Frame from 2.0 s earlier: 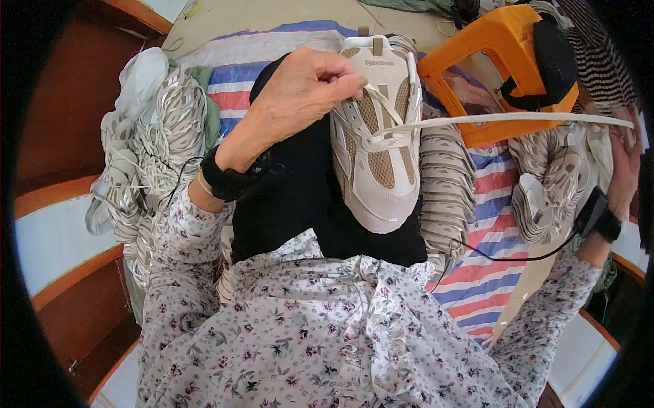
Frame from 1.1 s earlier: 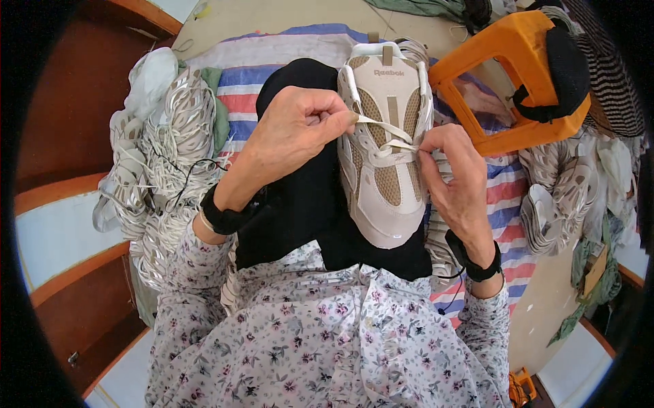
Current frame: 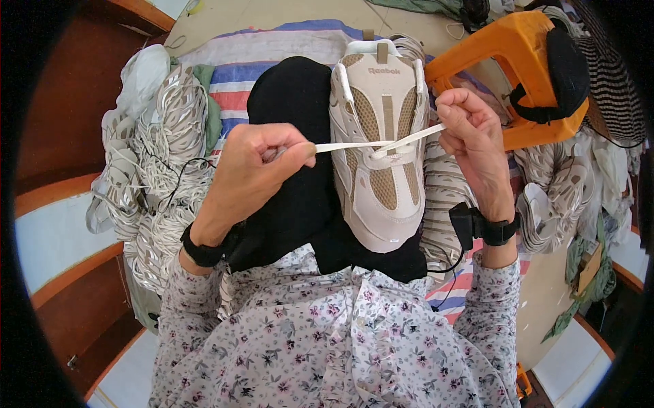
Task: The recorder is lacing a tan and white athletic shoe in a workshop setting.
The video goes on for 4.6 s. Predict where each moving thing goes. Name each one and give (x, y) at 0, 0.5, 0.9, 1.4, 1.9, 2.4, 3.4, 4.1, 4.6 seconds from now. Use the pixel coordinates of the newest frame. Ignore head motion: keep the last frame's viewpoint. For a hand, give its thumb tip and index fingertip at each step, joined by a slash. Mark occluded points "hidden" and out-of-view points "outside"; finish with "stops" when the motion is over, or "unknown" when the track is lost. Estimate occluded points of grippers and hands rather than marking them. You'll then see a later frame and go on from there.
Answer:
tan and white athletic shoe upper: (380, 146) (381, 148) (381, 149) (381, 148) (384, 172) (379, 150) (381, 152) (379, 166) (375, 179)
flat white shoelace: (389, 146) (389, 148) (382, 143) (385, 142) (392, 167) (384, 142) (383, 149) (365, 159) (347, 161)
left hand: (305, 150)/(302, 166) (238, 156)/(237, 177) (102, 169)/(108, 147) (64, 211)/(62, 203) unknown
right hand: (443, 108)/(440, 103) (437, 115)/(433, 113) (455, 160)/(450, 158) (531, 183)/(527, 179) (573, 242)/(575, 232) (449, 151)/(446, 145) (429, 139)/(425, 134) (371, 135)/(362, 131) (351, 141)/(351, 139)

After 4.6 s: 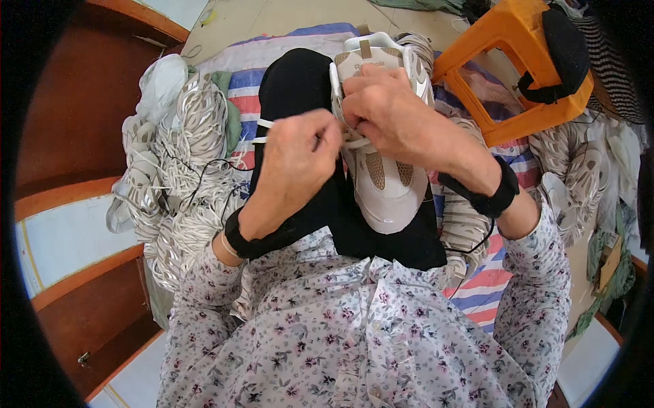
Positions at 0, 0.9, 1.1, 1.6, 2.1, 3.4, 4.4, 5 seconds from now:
tan and white athletic shoe upper: (386, 159) (389, 147) (391, 151) (383, 147) (382, 134) (388, 134) (400, 134) (402, 127)
flat white shoelace: (359, 143) (392, 153) (406, 150) (394, 144) (383, 130) (389, 138) (400, 135) (402, 123)
left hand: (337, 127)/(341, 137) (397, 108)/(399, 100) (403, 111)/(406, 98) (397, 114)/(395, 109) (346, 74)/(348, 70) (259, 88)/(262, 84) (62, 178)/(60, 178) (361, 146)/(362, 134)
right hand: (361, 124)/(361, 122) (515, 130)/(508, 127) (442, 127)/(441, 127) (409, 129)/(416, 132) (411, 134)/(419, 132) (431, 149)/(430, 143) (433, 125)/(433, 120) (437, 125)/(439, 128)

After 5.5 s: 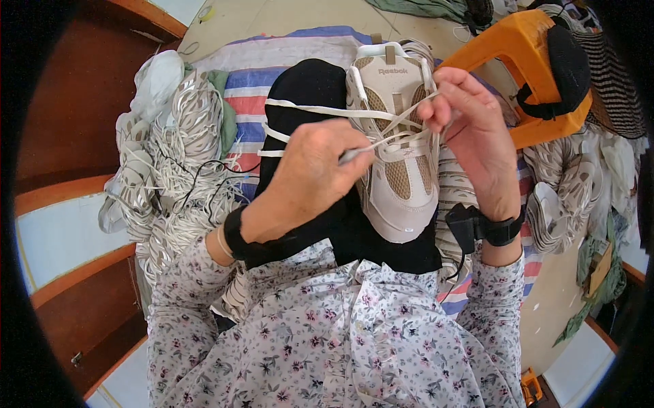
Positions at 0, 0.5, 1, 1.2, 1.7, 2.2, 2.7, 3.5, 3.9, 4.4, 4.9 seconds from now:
tan and white athletic shoe upper: (395, 143) (387, 141) (385, 142) (384, 140) (388, 140) (385, 140) (385, 144) (382, 143) (380, 142) stops
flat white shoelace: (395, 128) (394, 130) (389, 133) (389, 133) (392, 129) (391, 126) (388, 128) (384, 131) (383, 128) (383, 129) (378, 131)
left hand: (366, 160)/(362, 154) (360, 125)/(358, 139) (337, 146)/(334, 145) (335, 147)/(336, 139) (353, 124)/(373, 109) (352, 107)/(340, 106) (310, 134)/(304, 141) (321, 116)/(321, 125) (323, 116)/(322, 123) stops
right hand: (448, 85)/(433, 80) (591, 114)/(588, 104) (439, 134)/(434, 117) (417, 136)/(422, 125) (508, 58)/(513, 60) (507, 68)/(499, 83) (523, 58)/(522, 72) (419, 146)/(414, 131) (422, 139)/(417, 128) (419, 143)/(418, 133) (406, 154)/(410, 142)

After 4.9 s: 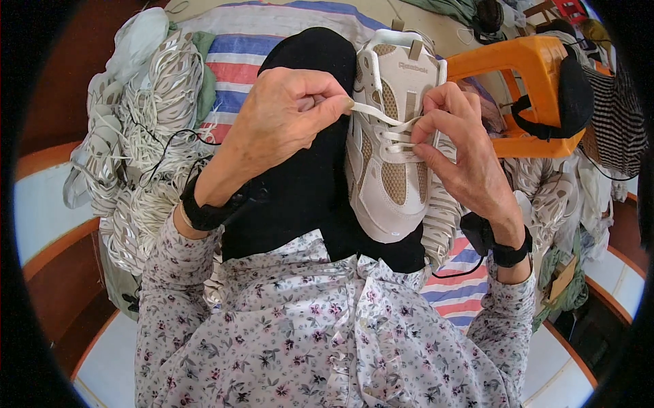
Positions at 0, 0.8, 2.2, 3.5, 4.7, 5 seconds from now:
tan and white athletic shoe upper: (394, 137) (395, 137) (399, 136) (382, 120) (388, 133) (394, 134)
flat white shoelace: (400, 126) (394, 123) (405, 124) (385, 107) (390, 122) (397, 125)
left hand: (347, 103)/(343, 108) (348, 102)/(344, 110) (267, 120)/(270, 126) (95, 93)/(103, 73) (359, 117)/(343, 122) (373, 115)/(353, 116)
right hand: (420, 154)/(430, 144) (417, 148)/(422, 139) (452, 111)/(450, 108) (550, 228)/(548, 227) (477, 151)/(473, 151) (443, 123)/(438, 127)

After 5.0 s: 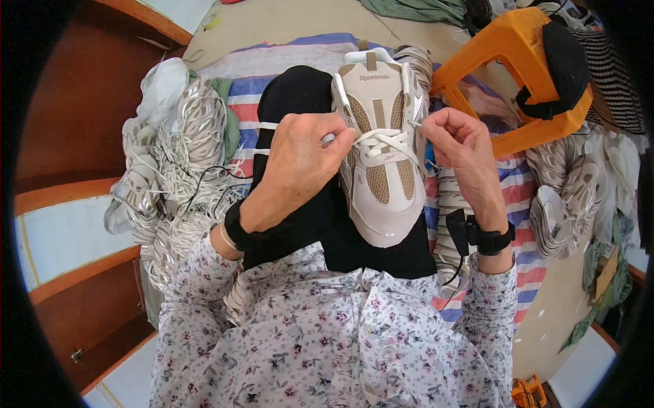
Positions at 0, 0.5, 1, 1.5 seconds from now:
flat white shoelace: (381, 138) (384, 138) (395, 136) (390, 137)
left hand: (354, 132)/(340, 137) (356, 133)/(345, 139) (369, 127)/(360, 132) (361, 130)/(357, 134)
right hand: (427, 127)/(424, 132) (424, 118)/(425, 119) (426, 125)/(420, 114) (407, 114)/(409, 109)

